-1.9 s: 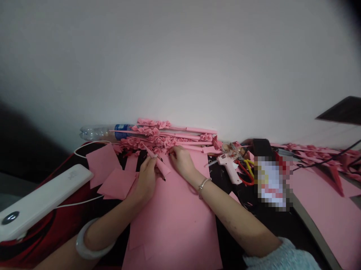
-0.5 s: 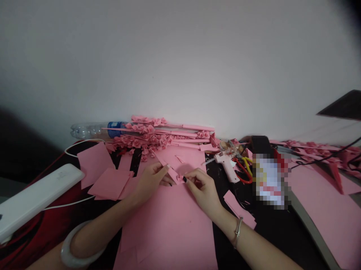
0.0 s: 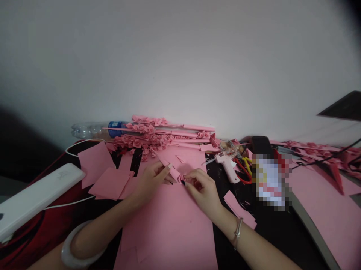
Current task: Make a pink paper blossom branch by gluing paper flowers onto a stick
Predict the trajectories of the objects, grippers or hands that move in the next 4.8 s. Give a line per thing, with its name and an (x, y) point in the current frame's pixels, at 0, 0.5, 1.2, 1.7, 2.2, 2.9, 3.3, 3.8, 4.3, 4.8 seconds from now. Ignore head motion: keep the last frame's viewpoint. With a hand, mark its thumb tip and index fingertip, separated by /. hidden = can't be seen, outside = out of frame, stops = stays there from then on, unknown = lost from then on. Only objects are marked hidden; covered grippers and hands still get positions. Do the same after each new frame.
pink hot glue gun: (227, 164) (227, 164) (227, 164) (227, 164) (227, 164) (227, 164) (226, 160) (230, 159) (237, 152) (211, 170)
small pink paper flower: (181, 178) (182, 177) (182, 178) (182, 178) (183, 178) (182, 175) (181, 172) (183, 168) (183, 159) (183, 156)
left hand: (174, 165)/(173, 172) (174, 165)/(174, 173) (174, 166)/(175, 174) (175, 166)/(175, 173) (175, 166)/(173, 174) (174, 163)/(172, 169) (172, 160)/(173, 164) stops
right hand: (187, 181)/(184, 181) (189, 180)/(184, 181) (189, 180)/(183, 181) (189, 179)/(184, 181) (189, 179)/(183, 181) (194, 177)/(188, 174) (223, 167)/(233, 156) (230, 169)/(235, 162) (230, 163)/(228, 162) (205, 178)/(210, 182)

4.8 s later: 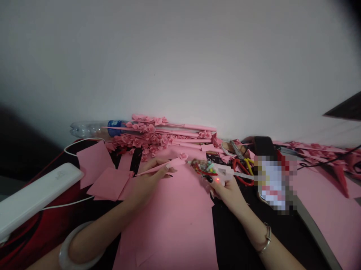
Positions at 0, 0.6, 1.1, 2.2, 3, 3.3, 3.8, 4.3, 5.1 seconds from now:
pink paper-wrapped stick: (164, 167) (165, 167) (165, 167) (153, 166) (142, 140) (146, 143) (150, 153) (170, 173) (172, 173)
pink hot glue gun: (212, 171) (210, 172) (209, 172) (223, 158) (221, 159) (222, 159) (224, 164) stops
small pink paper flower: (183, 157) (184, 158) (184, 158) hidden (142, 121) (147, 125) (154, 131) (177, 152) (178, 152)
small pink paper flower: hidden hidden hidden hidden hidden (153, 142) (169, 159) (189, 183) (190, 179)
left hand: (171, 163)/(172, 165) (171, 164)/(172, 166) (171, 164)/(172, 167) (163, 158)/(165, 159) (150, 149)/(149, 142) (151, 148)/(153, 142) (165, 158)/(158, 153) (187, 182)/(179, 174) (184, 179)/(182, 177)
right hand: (206, 179)/(211, 184) (206, 180)/(209, 185) (208, 180)/(210, 186) (225, 168)/(230, 157) (223, 167)/(224, 156) (223, 167)/(223, 156) (216, 174)/(210, 168) (194, 187)/(191, 186) (197, 184)/(192, 183)

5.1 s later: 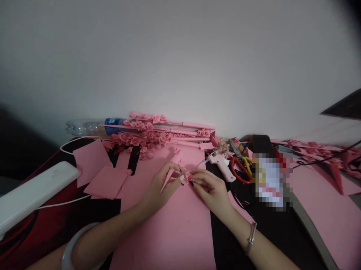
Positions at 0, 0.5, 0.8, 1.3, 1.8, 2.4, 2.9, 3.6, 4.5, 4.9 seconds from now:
pink paper-wrapped stick: (170, 172) (181, 180) (183, 178) (183, 178) (184, 183) (184, 183) (184, 183) (184, 182) (186, 186) (181, 177)
small pink paper flower: (177, 151) (189, 159) (190, 160) (194, 163) (196, 166) (196, 167) (196, 167) (196, 166) (197, 172) (192, 161)
small pink paper flower: (188, 178) (205, 168) (206, 167) (203, 170) (199, 173) (199, 173) (198, 174) (199, 172) (201, 179) (197, 165)
left hand: (182, 177)/(180, 175) (188, 208)/(191, 185) (185, 183)/(191, 186) (183, 183)/(187, 170) (183, 185)/(191, 168) (183, 186)/(192, 169) (183, 187)/(193, 169) (183, 185)/(191, 168) (184, 189)/(195, 173) (185, 181)/(193, 175)
right hand: (195, 182)/(191, 181) (209, 170)/(208, 170) (210, 169)/(209, 168) (208, 172)/(205, 175) (204, 174)/(201, 178) (204, 174)/(200, 179) (203, 174)/(200, 179) (202, 174)/(200, 178) (206, 173)/(202, 177) (218, 166)/(218, 157)

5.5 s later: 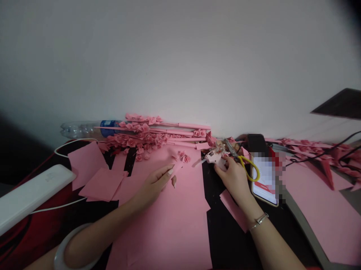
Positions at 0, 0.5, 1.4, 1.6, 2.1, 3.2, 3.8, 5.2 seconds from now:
pink paper-wrapped stick: (172, 172) (168, 164) (174, 177) (176, 180) (178, 179) (177, 178) (171, 169) (129, 142)
pink hot glue gun: (217, 156) (223, 151) (203, 174) (200, 179) (202, 178) (200, 178) (205, 170) (221, 155)
small pink paper flower: (182, 155) (175, 149) (169, 160) (173, 159) (179, 159) (179, 158) (170, 152) hidden
small pink paper flower: (187, 159) (179, 152) (162, 162) (167, 160) (173, 159) (173, 158) (164, 152) hidden
left hand: (174, 170)/(173, 185) (170, 166)/(169, 176) (183, 182)/(180, 186) (184, 181)/(181, 189) (184, 183)/(181, 190) (183, 185)/(180, 191) (179, 175)/(177, 181) (141, 150)/(134, 150)
right hand: (216, 164)/(222, 157) (222, 156)/(222, 154) (199, 184)/(196, 180) (196, 187)/(201, 194) (198, 186)/(196, 188) (199, 184)/(199, 190) (205, 177)/(205, 171) (220, 162)/(221, 151)

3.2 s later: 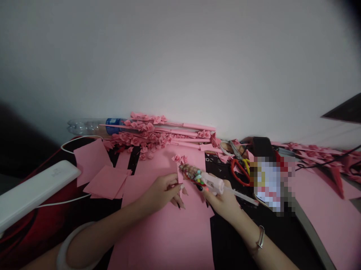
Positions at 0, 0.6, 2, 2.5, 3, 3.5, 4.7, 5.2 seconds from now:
pink paper-wrapped stick: (180, 179) (175, 170) (134, 141) (143, 146) (172, 168) (172, 170) hidden (173, 170)
pink hot glue gun: (204, 180) (209, 172) (226, 158) (227, 162) stops
small pink paper flower: (183, 159) (174, 152) hidden hidden hidden hidden hidden hidden
small pink paper flower: (177, 159) (168, 152) hidden hidden hidden hidden hidden hidden
small pink paper flower: hidden hidden (149, 154) (158, 153) (187, 189) (187, 186) stops
left hand: (186, 186)/(183, 192) (183, 176)/(180, 182) (145, 149)/(138, 149) (158, 154)/(154, 150) (185, 186)/(180, 185) (187, 186)/(181, 185) unknown
right hand: (203, 186)/(203, 193) (209, 179)/(208, 173) (224, 165)/(226, 154) (221, 170)/(214, 163) (192, 189)/(190, 188) (195, 189)/(191, 189) (190, 188)/(191, 186) (192, 189)/(188, 186)

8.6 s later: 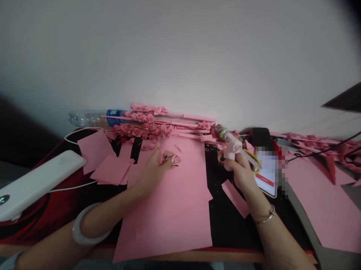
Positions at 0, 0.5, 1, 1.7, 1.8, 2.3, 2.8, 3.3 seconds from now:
pink hot glue gun: (228, 140) (205, 162) stops
left hand: (179, 157)/(173, 159) (178, 157)/(169, 160) (179, 158)/(171, 161) (178, 159)/(170, 161) (178, 159)/(171, 161) (179, 160)/(171, 162) (177, 160)/(167, 164) (176, 161)/(165, 164)
right hand: (223, 159)/(221, 152) (205, 168)/(202, 171) (203, 169)/(200, 172) (203, 168)/(202, 175) stops

